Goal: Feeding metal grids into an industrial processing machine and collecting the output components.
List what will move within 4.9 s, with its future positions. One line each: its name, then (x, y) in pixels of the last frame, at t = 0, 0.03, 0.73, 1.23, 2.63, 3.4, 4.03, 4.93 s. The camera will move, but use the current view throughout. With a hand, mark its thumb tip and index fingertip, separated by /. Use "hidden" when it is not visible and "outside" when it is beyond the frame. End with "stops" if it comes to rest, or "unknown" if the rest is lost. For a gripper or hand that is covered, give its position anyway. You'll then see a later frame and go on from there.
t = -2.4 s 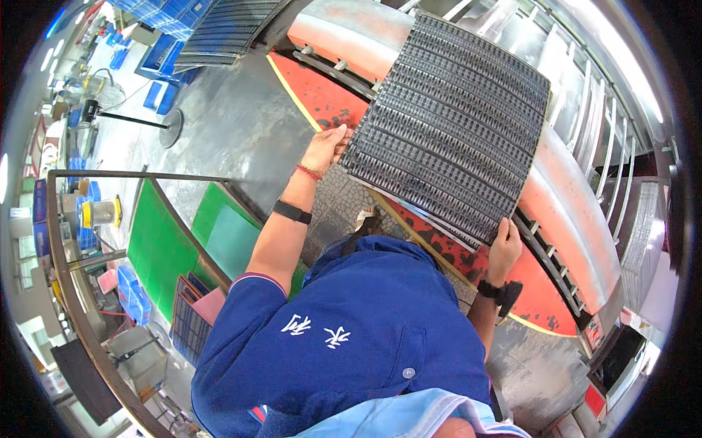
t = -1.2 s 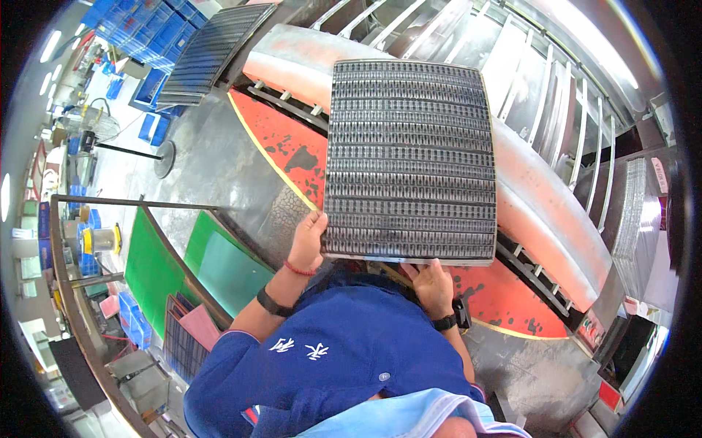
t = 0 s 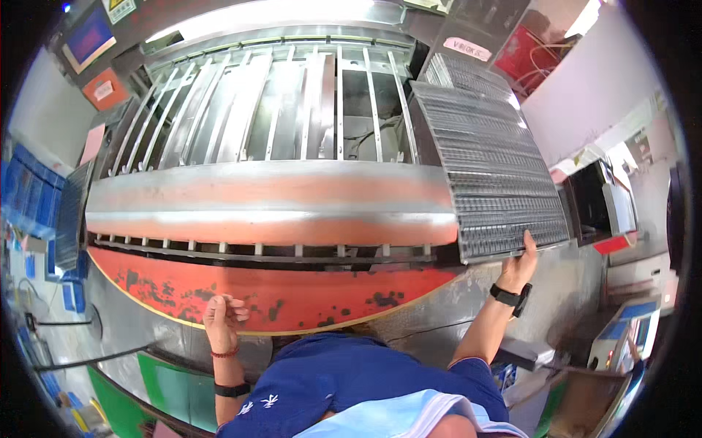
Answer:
black patterned grid panel: (494, 164) (499, 162) (489, 109) (487, 106) hidden hidden hidden hidden
left hand: (215, 299)/(226, 299) (222, 301)/(232, 302) (262, 304)/(272, 306) (260, 323)/(269, 323) (108, 362)/(112, 359) (65, 301)/(67, 300) (59, 257)/(57, 256) (63, 260)/(58, 256)
right hand: (525, 233)/(523, 222) (530, 226)/(529, 216) (497, 156)/(503, 148) (488, 152)/(502, 144) (113, 266)/(114, 268) (87, 264)/(89, 259) (87, 257)/(91, 252) (86, 248)/(91, 240)

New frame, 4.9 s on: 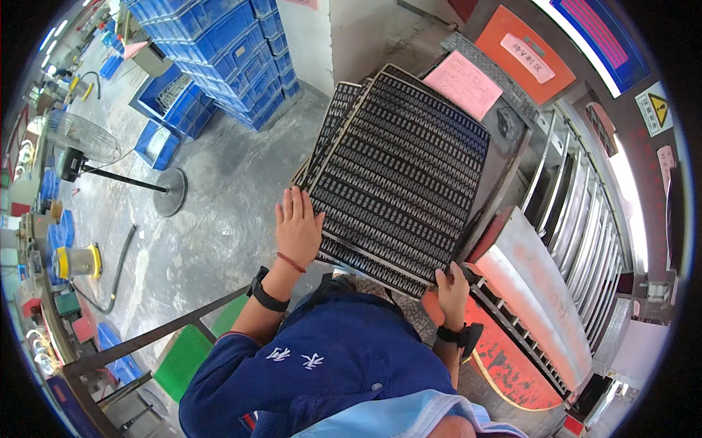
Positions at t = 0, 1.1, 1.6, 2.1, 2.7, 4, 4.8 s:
black patterned grid panel: (400, 170) (418, 199) (419, 193) (423, 206) (404, 215) (437, 227) (579, 251)
black patterned grid panel: (384, 188) (377, 196) (387, 191) (386, 204) (384, 228) (429, 247) (575, 269)
left hand: (321, 214)/(304, 193) (287, 212)/(284, 211) (291, 211)/(281, 212) (292, 240)/(285, 243) (313, 288)/(306, 292) (323, 290)/(322, 299) (568, 262)/(551, 262)
right hand: (441, 272)/(451, 265) (475, 283)/(477, 279) (477, 281)/(480, 277) (494, 288)/(492, 286) (478, 283)/(482, 277) (498, 323)/(499, 315) (587, 330)/(581, 328)

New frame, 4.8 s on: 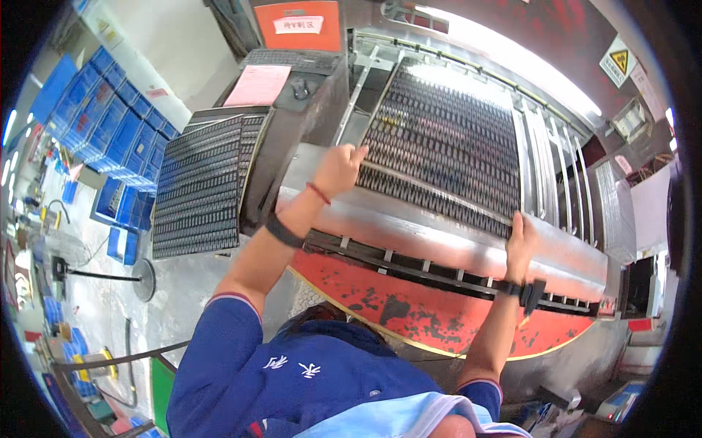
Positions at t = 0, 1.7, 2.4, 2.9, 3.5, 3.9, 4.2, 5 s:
black patterned grid panel: (444, 137) (420, 110) (421, 111) (421, 111) (423, 112) (425, 113) (424, 116) (423, 118)
black patterned grid panel: (441, 155) (413, 124) (415, 123) (416, 122) (417, 123) (419, 125) (419, 127) (421, 130)
left hand: (365, 147)/(351, 164) (343, 147)/(340, 146) (339, 157)/(347, 150) (354, 148)/(353, 140) (379, 157)/(376, 129) (381, 160)/(375, 132) (380, 162)/(375, 133) (389, 158)/(382, 145)
right hand: (518, 214)/(514, 218) (456, 167)/(466, 165) (458, 165)/(465, 168) (461, 164)/(466, 167) (456, 169)/(465, 169) (454, 176)/(465, 171) (453, 179)/(465, 173) (465, 170)/(478, 177)

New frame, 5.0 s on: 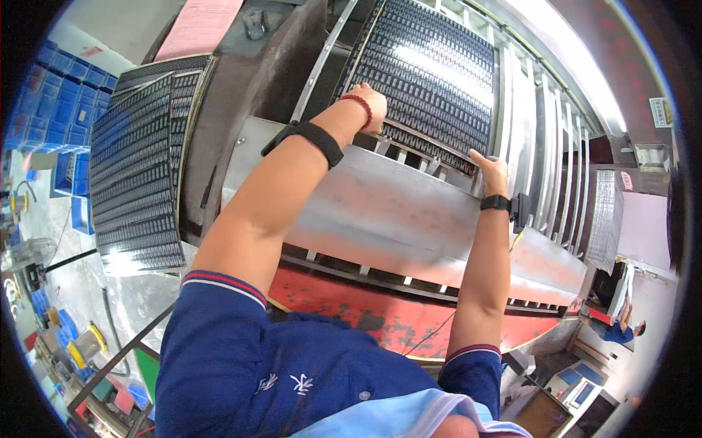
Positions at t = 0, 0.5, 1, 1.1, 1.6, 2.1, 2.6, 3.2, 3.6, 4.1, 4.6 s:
black patterned grid panel: (428, 79) (476, 83) (546, 151) (551, 151) (515, 129) (509, 134) (509, 133) (512, 135) stops
left hand: (374, 129)/(366, 108) (418, 108)/(409, 81) (453, 201)/(436, 161) (465, 221)/(450, 179) (500, 182)/(483, 165) (476, 162)/(468, 163) (475, 157)/(466, 158) (476, 165)/(472, 169) (481, 168)/(476, 173) (484, 173)/(479, 176) (487, 179)/(479, 178)
right hand: (470, 155)/(481, 163) (546, 164)/(541, 161) (581, 237)/(579, 234) (586, 235)/(584, 230) (555, 203)/(553, 201) (540, 211)/(538, 206) (540, 210)/(539, 206) (541, 207)/(542, 206) stops

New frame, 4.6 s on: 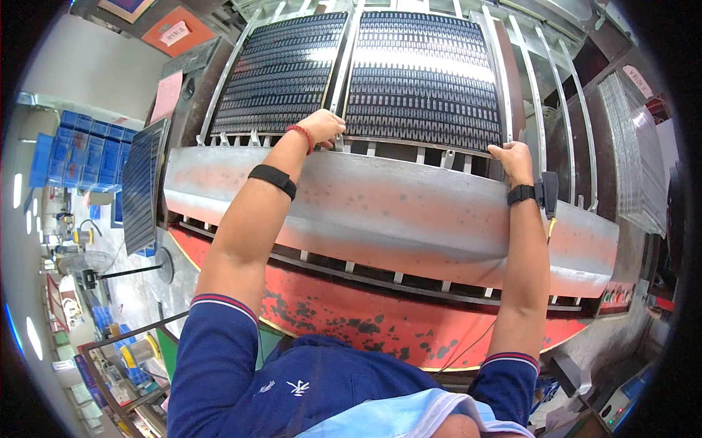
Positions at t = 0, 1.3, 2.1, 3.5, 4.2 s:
black patterned grid panel: (423, 78) (420, 78) (420, 83) (443, 74) (443, 74)
left hand: (347, 129)/(348, 132) (366, 132)/(351, 137) (367, 133)/(354, 136) (240, 284)/(222, 271) (249, 280)/(224, 273)
right hand: (491, 148)/(501, 154) (493, 151)/(506, 161) (494, 155)/(510, 167) (584, 299)/(591, 303) (596, 279)/(602, 284)

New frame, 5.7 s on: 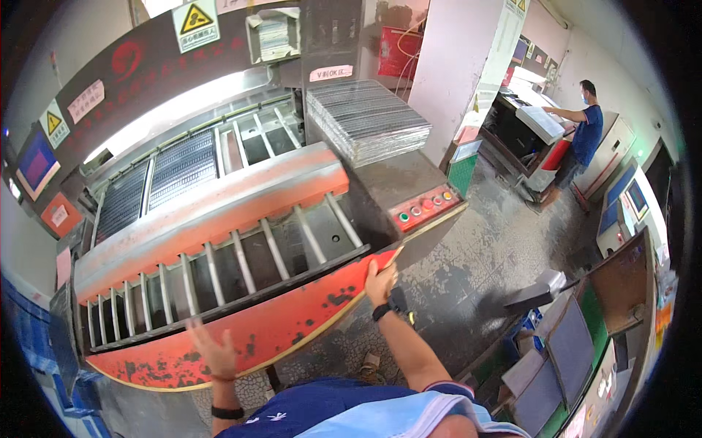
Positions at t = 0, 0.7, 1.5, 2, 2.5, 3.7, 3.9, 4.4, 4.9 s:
black patterned grid panel: (367, 107) (367, 107) (367, 107) (365, 113) (365, 112) (374, 129) (372, 130) (362, 125) (359, 122)
left hand: (226, 335)/(200, 321) (315, 310)/(289, 300) (342, 147)/(328, 151) (346, 146)/(337, 153) (343, 152)/(336, 157) (350, 171)/(340, 177) (349, 169)/(341, 174) (339, 163)/(327, 161) (332, 157)/(317, 158)
right hand: (377, 261)/(394, 262) (456, 201)/(454, 201) (424, 133)/(428, 124) (425, 135)/(427, 125) (427, 135)/(428, 124) (446, 161)/(439, 154) (443, 154)/(436, 154) (431, 141)/(427, 142) (425, 140)/(423, 142)

